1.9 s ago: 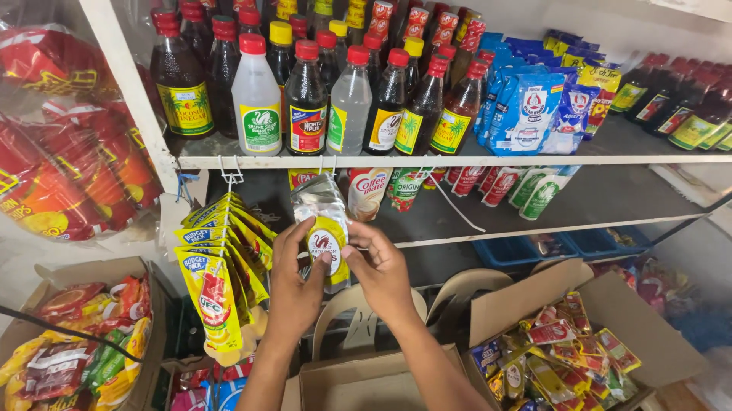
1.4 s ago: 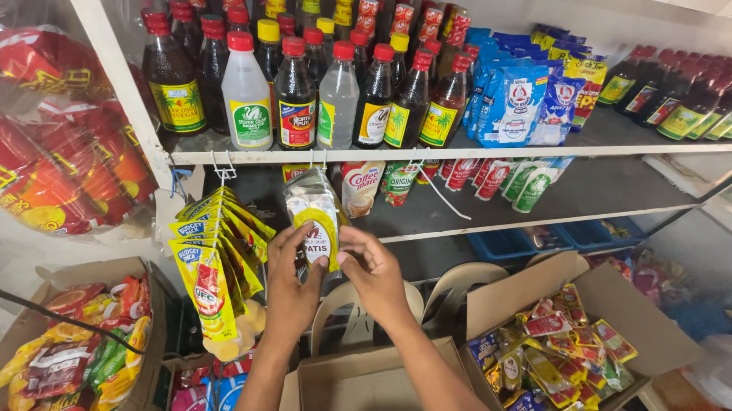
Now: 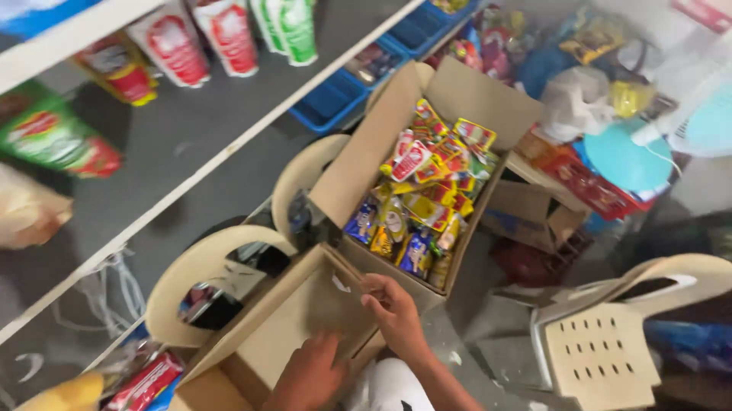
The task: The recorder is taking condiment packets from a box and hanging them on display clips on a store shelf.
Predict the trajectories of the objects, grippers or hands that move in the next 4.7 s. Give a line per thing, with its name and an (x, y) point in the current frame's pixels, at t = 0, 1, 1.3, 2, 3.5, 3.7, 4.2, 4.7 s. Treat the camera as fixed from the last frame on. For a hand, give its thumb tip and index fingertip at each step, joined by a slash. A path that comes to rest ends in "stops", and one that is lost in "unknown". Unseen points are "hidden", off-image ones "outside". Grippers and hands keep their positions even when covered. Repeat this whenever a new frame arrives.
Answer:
yellow and silver patis pouch: (393, 220) (399, 219) (400, 220) (384, 255) (152, 388) (134, 403) (128, 410) outside
left hand: (347, 363)/(337, 338) (401, 233)/(394, 210) (396, 229)/(388, 214) (376, 260)/(367, 256) outside outside outside unknown
right hand: (365, 299)/(366, 281) (403, 237)/(403, 228) (409, 232)/(408, 234) (394, 253)/(394, 254) (176, 384)/(176, 374) (157, 398)/(157, 387) (151, 407)/(148, 397) outside

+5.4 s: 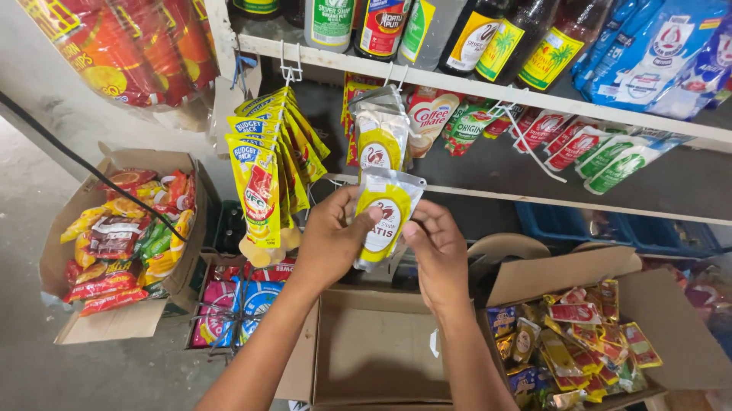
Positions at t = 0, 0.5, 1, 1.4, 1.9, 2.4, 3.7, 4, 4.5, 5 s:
yellow and silver patis pouch: (383, 220) (385, 209) (388, 196) (381, 191) (379, 178) (377, 182) stops
left hand: (381, 211)/(383, 196) (373, 192)/(364, 158) (379, 180)/(383, 136) (373, 175)/(374, 130) (368, 176)/(356, 116) (362, 181)/(347, 132) (378, 224)/(349, 186) (440, 293)/(439, 267) (537, 364)/(537, 340) (554, 370)/(561, 343)
right hand: (407, 226)/(408, 209) (413, 199)/(425, 186) (422, 182)/(432, 156) (413, 180)/(424, 152) (404, 175)/(410, 149) (403, 188)/(413, 162) (429, 234)/(438, 211) (466, 276)/(475, 258) (545, 363)/(551, 357) (552, 379)/(553, 381)

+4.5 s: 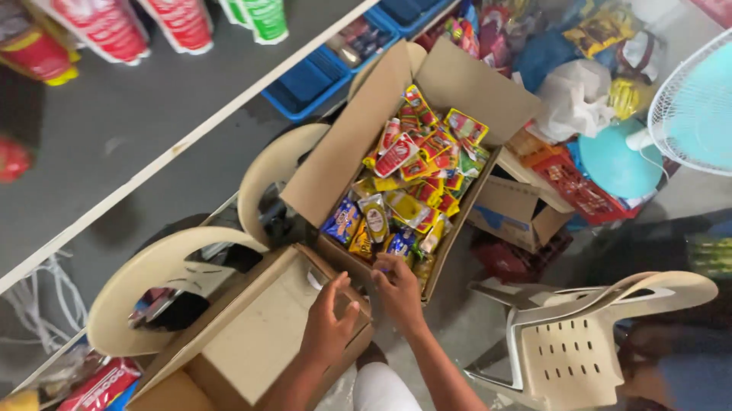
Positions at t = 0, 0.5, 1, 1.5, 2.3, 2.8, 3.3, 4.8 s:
yellow and silver patis pouch: (408, 210) (408, 210) (414, 212) (413, 220) (328, 281) (189, 403) outside outside
left hand: (354, 304)/(344, 274) (406, 235)/(398, 205) (407, 224)/(406, 193) (390, 227)/(400, 204) (322, 292)/(318, 279) outside/(159, 384) outside unknown
right hand: (374, 273)/(378, 259) (413, 237)/(417, 234) (409, 226)/(408, 232) (416, 219)/(409, 224) (338, 268)/(336, 266) (200, 376)/(198, 369) outside outside

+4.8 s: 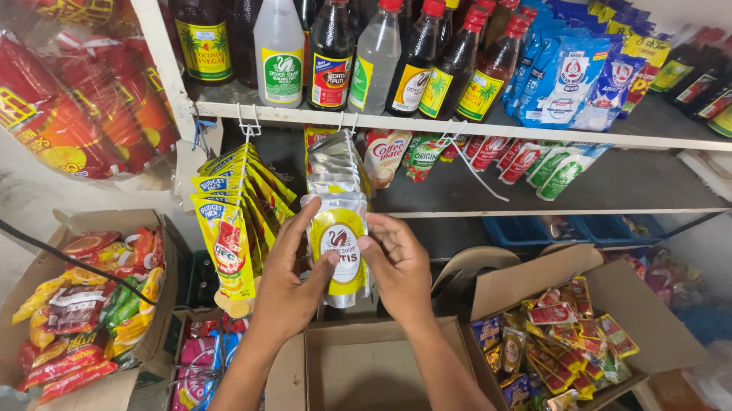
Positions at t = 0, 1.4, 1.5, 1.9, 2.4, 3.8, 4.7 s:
yellow and silver patis pouch: (340, 249) (338, 234) (339, 232) (339, 227) stops
left hand: (339, 257)/(319, 201) (337, 241)/(319, 189) (339, 240)/(318, 189) (342, 253)/(306, 203) (429, 314)/(434, 291) outside/(530, 399) (557, 407)/(550, 406)
right hand: (362, 242)/(366, 218) (359, 229)/(362, 190) (360, 228)/(366, 192) (362, 241)/(376, 205) (430, 296)/(443, 269) (537, 408)/(550, 401) outside

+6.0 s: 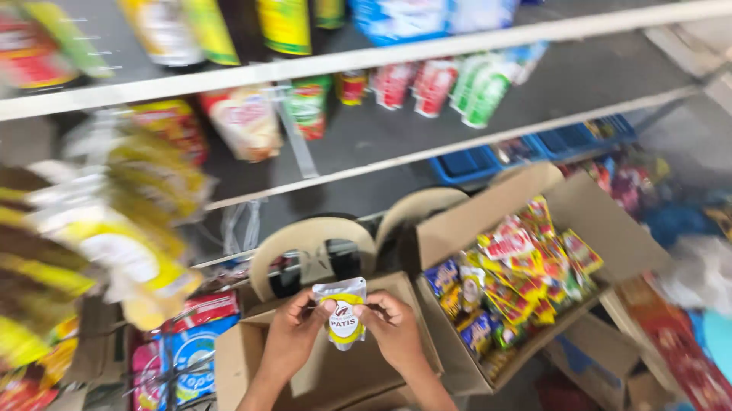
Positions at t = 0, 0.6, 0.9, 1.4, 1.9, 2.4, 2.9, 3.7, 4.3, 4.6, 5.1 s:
yellow and silver patis pouch: (342, 313) (4, 389) outside outside outside outside (68, 290) (104, 264) (111, 257) stops
left hand: (333, 306)/(337, 303) (103, 323)/(75, 314) (51, 303)/(37, 275) (64, 279)/(51, 250) (74, 272)/(54, 242) (63, 277)/(43, 247) (101, 263)/(72, 235) (136, 280)/(93, 267) (238, 352)/(223, 339) (319, 354)/(312, 332) (451, 352)/(450, 328)
right hand: (357, 311)/(359, 309) (161, 308)/(169, 280) (132, 283)/(139, 250) (139, 265)/(141, 232) (138, 258)/(135, 223) (131, 254)/(113, 209) (156, 235)/(158, 197) (189, 253)/(195, 233) (289, 299)/(290, 287) (363, 314)/(364, 302) (460, 318)/(464, 311)

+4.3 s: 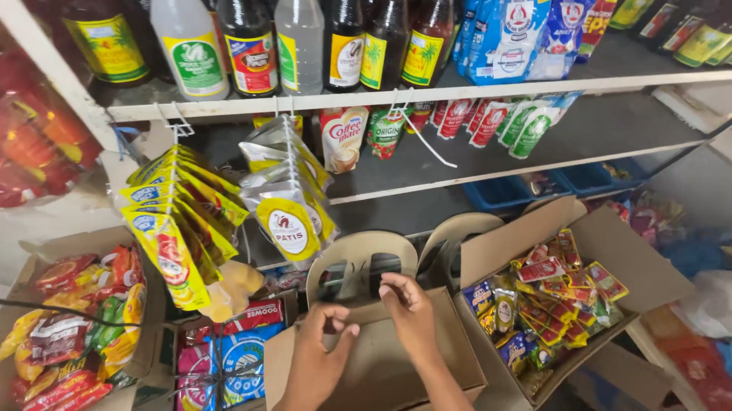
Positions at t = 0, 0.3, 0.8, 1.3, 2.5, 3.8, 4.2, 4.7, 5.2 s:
yellow and silver patis pouch: (504, 311) (504, 311) (504, 311) (504, 311) (504, 331) (400, 303) (366, 315) (331, 311) (314, 289)
left hand: (353, 324)/(341, 311) (410, 338)/(401, 318) (514, 353)/(511, 332) (514, 344)/(508, 333) (504, 328)/(499, 331) (394, 286)/(385, 279) (357, 303)/(339, 297) (322, 301)/(316, 287) (300, 289)/(293, 253)
right hand: (384, 287)/(383, 277) (435, 312)/(435, 301) (515, 326)/(517, 321) (515, 332)/(518, 330) (506, 347)/(504, 344) (417, 286)/(417, 283) (384, 278)/(382, 282) (356, 264)/(356, 275) (337, 274)/(342, 263)

